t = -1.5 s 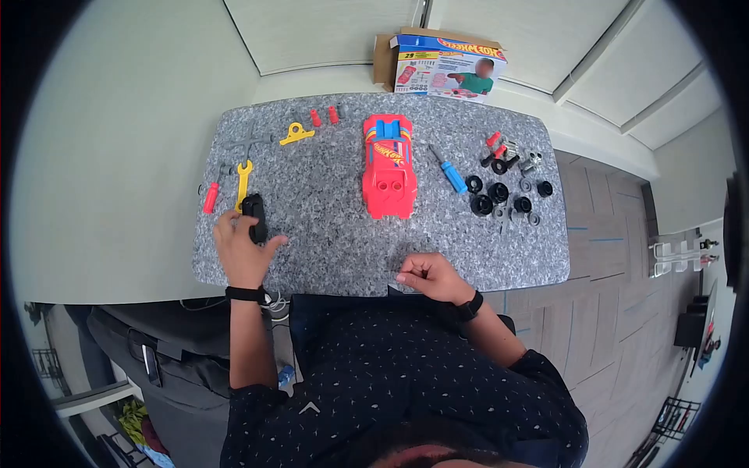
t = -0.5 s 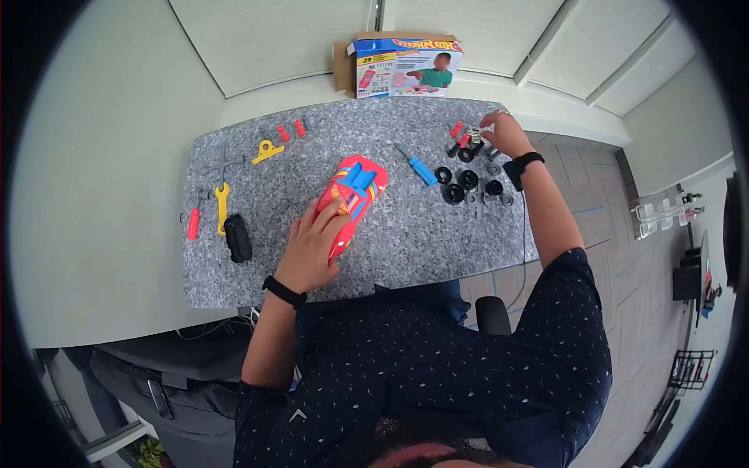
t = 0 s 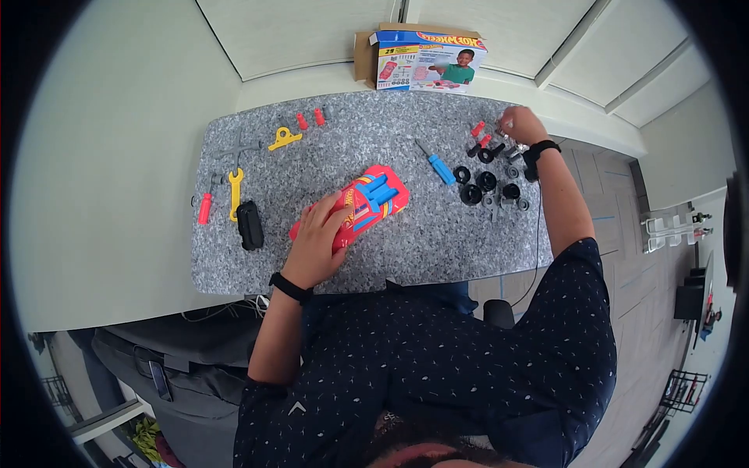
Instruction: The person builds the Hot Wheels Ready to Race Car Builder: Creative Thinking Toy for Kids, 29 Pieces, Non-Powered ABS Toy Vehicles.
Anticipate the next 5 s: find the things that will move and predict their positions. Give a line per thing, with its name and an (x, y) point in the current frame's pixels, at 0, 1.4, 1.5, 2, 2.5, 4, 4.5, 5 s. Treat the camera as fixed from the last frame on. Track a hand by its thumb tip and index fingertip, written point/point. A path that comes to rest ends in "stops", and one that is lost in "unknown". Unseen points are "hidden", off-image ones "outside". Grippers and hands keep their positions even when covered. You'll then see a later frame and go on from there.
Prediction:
red toy car body: (353, 208) (361, 215) (365, 216) (388, 223) stops
chrome twin exhaust piece: (501, 126) (427, 220) stops
chrome engine block: (521, 145) (521, 145) (520, 145) (517, 142) (496, 118) (359, 223) stops
red plastic screw: (486, 140) (486, 140) (486, 140) (486, 140) (486, 140) (485, 140) (485, 140) (376, 199)
left hand: (341, 246)/(350, 212) (355, 241)/(361, 214) (359, 243)/(364, 215) (384, 253)/(393, 222) (337, 252)/(322, 206) (352, 243)/(352, 208) (335, 237)/(330, 200) (356, 224)/(349, 188)
right hand: (503, 125)/(504, 124) (432, 193)/(436, 172) (483, 154)/(490, 139) (512, 143)/(523, 137) (494, 131)/(500, 109) (491, 142)/(492, 129) (489, 139)/(486, 135) (394, 205)/(394, 195)

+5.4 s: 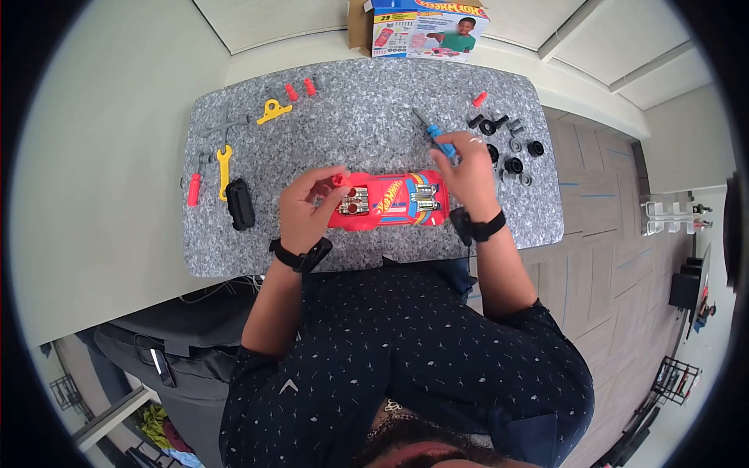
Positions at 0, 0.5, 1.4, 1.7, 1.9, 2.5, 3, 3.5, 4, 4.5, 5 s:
red toy car body: (384, 200) (384, 200) (371, 212) (370, 213) (370, 214) (370, 214) (371, 216) (372, 216) (374, 216) (386, 200) (382, 201)
red plastic screw: (338, 180) (349, 188) hidden hidden hidden hidden hidden hidden hidden (350, 192) (350, 192)
red plastic screw: (480, 99) (480, 99) (480, 99) (480, 99) (480, 99) (480, 99) (480, 99) (480, 99) (480, 99) (478, 100) (396, 105)
blue toy screwdriver: (440, 139) (434, 134) (350, 175) (342, 175) (345, 175) (345, 171) (355, 173) (342, 175) (338, 175) (392, 132) (443, 97)
left hand: (345, 189)/(343, 169) (349, 198)/(354, 178) (346, 195)/(347, 180) (342, 193)/(342, 175) (346, 197)/(345, 167) (346, 192)/(341, 163) (349, 189)/(345, 163) (354, 200)/(351, 173) (365, 222)/(356, 188) (368, 220)/(365, 164) (339, 197)/(328, 162)
right hand: (433, 155)/(440, 143) (441, 144)/(443, 131) (346, 193)/(332, 159) (343, 193)/(333, 161) (337, 197)/(329, 166) (333, 191)/(329, 162) (335, 192)/(333, 154) (335, 194)/(334, 166) (338, 194)/(334, 166) (476, 78)/(482, 71) (414, 109)/(415, 99)

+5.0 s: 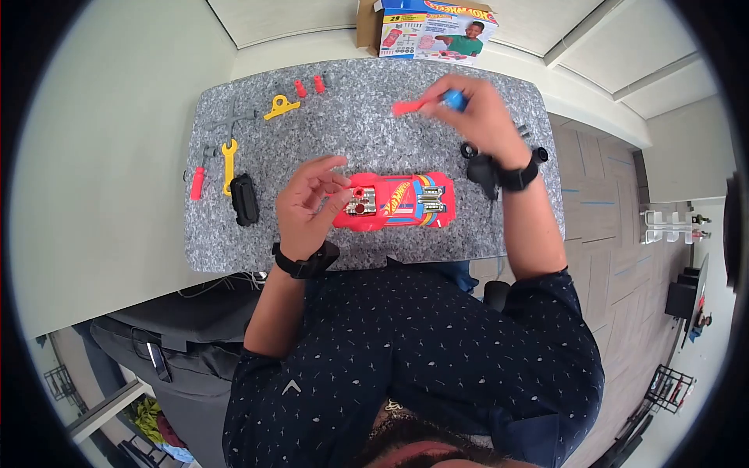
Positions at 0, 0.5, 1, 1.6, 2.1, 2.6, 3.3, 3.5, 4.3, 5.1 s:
red plastic screw: (408, 106) (343, 203) (358, 208) hidden hidden hidden hidden hidden (373, 196) (373, 196)
blue toy screwdriver: (454, 101) (418, 163) (386, 191) (359, 200) (356, 200) (361, 197) (358, 197) (356, 197) (535, 163) (478, 180)
left hand: (349, 195)/(339, 160) (354, 212)/(347, 184) (368, 214)/(362, 195) (362, 215)/(353, 204) (355, 214)/(359, 201) (355, 210)/(355, 182) (359, 223)/(354, 185) (372, 226)/(366, 186) (375, 227)/(373, 178) (358, 244)/(374, 192)
right hand: (426, 111)/(428, 102) (406, 158)/(392, 135) (383, 193)/(367, 182) (365, 209)/(334, 188) (350, 216)/(339, 188) (353, 211)/(347, 187) (354, 214)/(345, 187) (354, 214)/(341, 187) (547, 153)/(548, 133) (470, 189)/(470, 161)

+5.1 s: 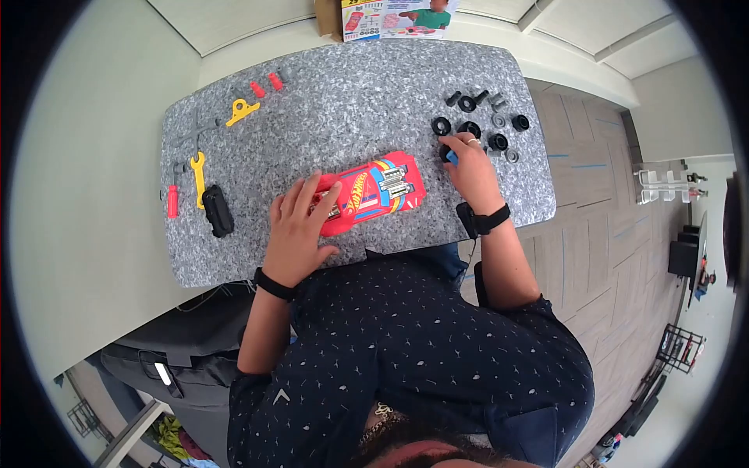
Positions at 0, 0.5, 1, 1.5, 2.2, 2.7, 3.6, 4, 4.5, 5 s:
red toy car body: (360, 195) (353, 191) (350, 174) (350, 166) (349, 180) (335, 188) (347, 183) (352, 181) (351, 182) (332, 185)
blue toy screwdriver: (453, 157) (464, 175) (367, 220) (470, 154) (441, 134) (373, 166) (345, 200) (474, 149) (508, 133) (456, 102)
large black wheel: (448, 153) (438, 172) (339, 214) (327, 204) stops
black wheel rim ring: (441, 125) (441, 125) (441, 125) (441, 125) (431, 130) (344, 180) (321, 204) stops
left hand: (332, 241)/(339, 186) (324, 244)/(320, 182) (324, 224)/(310, 171) (311, 204)/(317, 172) (335, 230)/(322, 178) (327, 225)/(322, 179) (332, 222)/(321, 178) (335, 226)/(324, 179) (329, 230)/(318, 176) (311, 244)/(281, 187)
right hand: (446, 168)/(443, 138) (441, 195)/(444, 156) (348, 236)/(335, 207) (451, 149)/(460, 132) (432, 140)/(436, 123) (352, 175)/(343, 164) (329, 219)/(323, 189) (450, 145)/(462, 129) (494, 135)/(502, 120) (455, 105)/(451, 90)

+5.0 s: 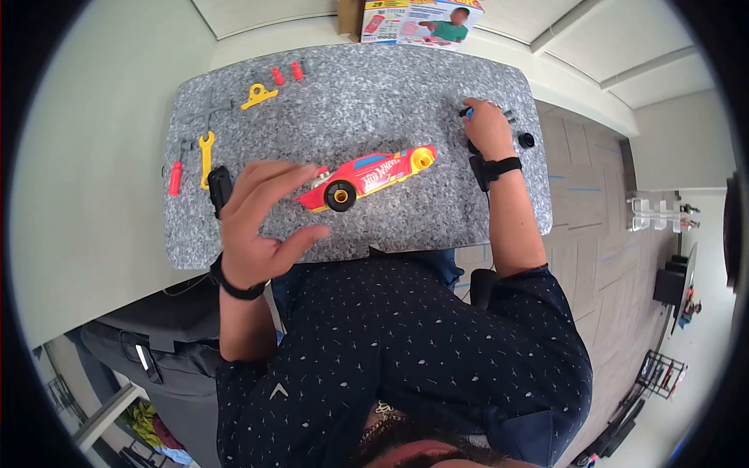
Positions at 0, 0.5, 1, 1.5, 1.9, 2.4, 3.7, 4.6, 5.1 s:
blue toy screwdriver: (469, 113) (394, 183) (417, 164) (349, 176) (328, 195) hidden (331, 188) (434, 148) (341, 190)
black plastic screw: (465, 112) (353, 181) (336, 193) (334, 195) hidden hidden hidden (332, 187) (332, 187)
left hand: (332, 230)/(312, 168) (335, 198)/(333, 170) (340, 201)/(344, 177) (347, 205)/(335, 185) (336, 205)/(338, 186) (336, 201)/(343, 183) (337, 206)/(343, 183) (357, 215)/(348, 173) (347, 209)/(342, 185)
right hand: (467, 117)/(466, 102) (357, 195)/(353, 179) (444, 148)/(398, 131) (360, 166)/(326, 165) (326, 206)/(302, 185) (337, 195)/(312, 169) (332, 203)/(319, 168) (443, 155)/(461, 121) (332, 212)/(325, 176)

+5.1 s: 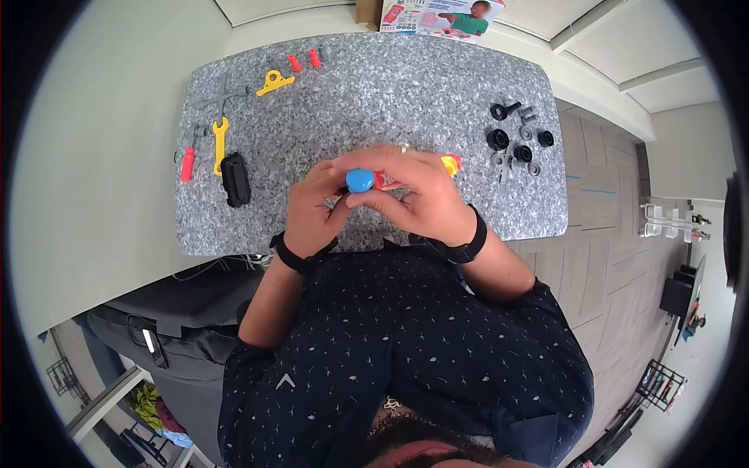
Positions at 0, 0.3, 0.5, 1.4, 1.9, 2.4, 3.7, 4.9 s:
red toy car body: (391, 178) (400, 172) (398, 172) (364, 176) stops
blue toy screwdriver: (359, 181) (514, 135) (550, 152) (553, 159) (454, 186) (548, 146) (454, 163) (527, 166)
small black wheel: (523, 153) (523, 153) (523, 153) (542, 144) (421, 177) stops
gray wheel rim ring: (525, 133) (525, 133) (525, 133) (525, 133) (525, 133) (525, 133) (426, 174) (420, 176)
left hand: (364, 200)/(359, 176) (378, 207)/(377, 164) (367, 202)/(371, 163) (415, 203)/(426, 157) (421, 199)/(423, 146) (428, 200)/(426, 156) (413, 195)/(420, 149) (411, 194)/(420, 147)
right hand: (349, 203)/(343, 167) (500, 134)/(514, 107) (538, 140)/(544, 131) (538, 157)/(542, 134) (419, 203)/(429, 170) (536, 141)/(539, 129) (429, 171)/(430, 161) (510, 160)/(524, 149)

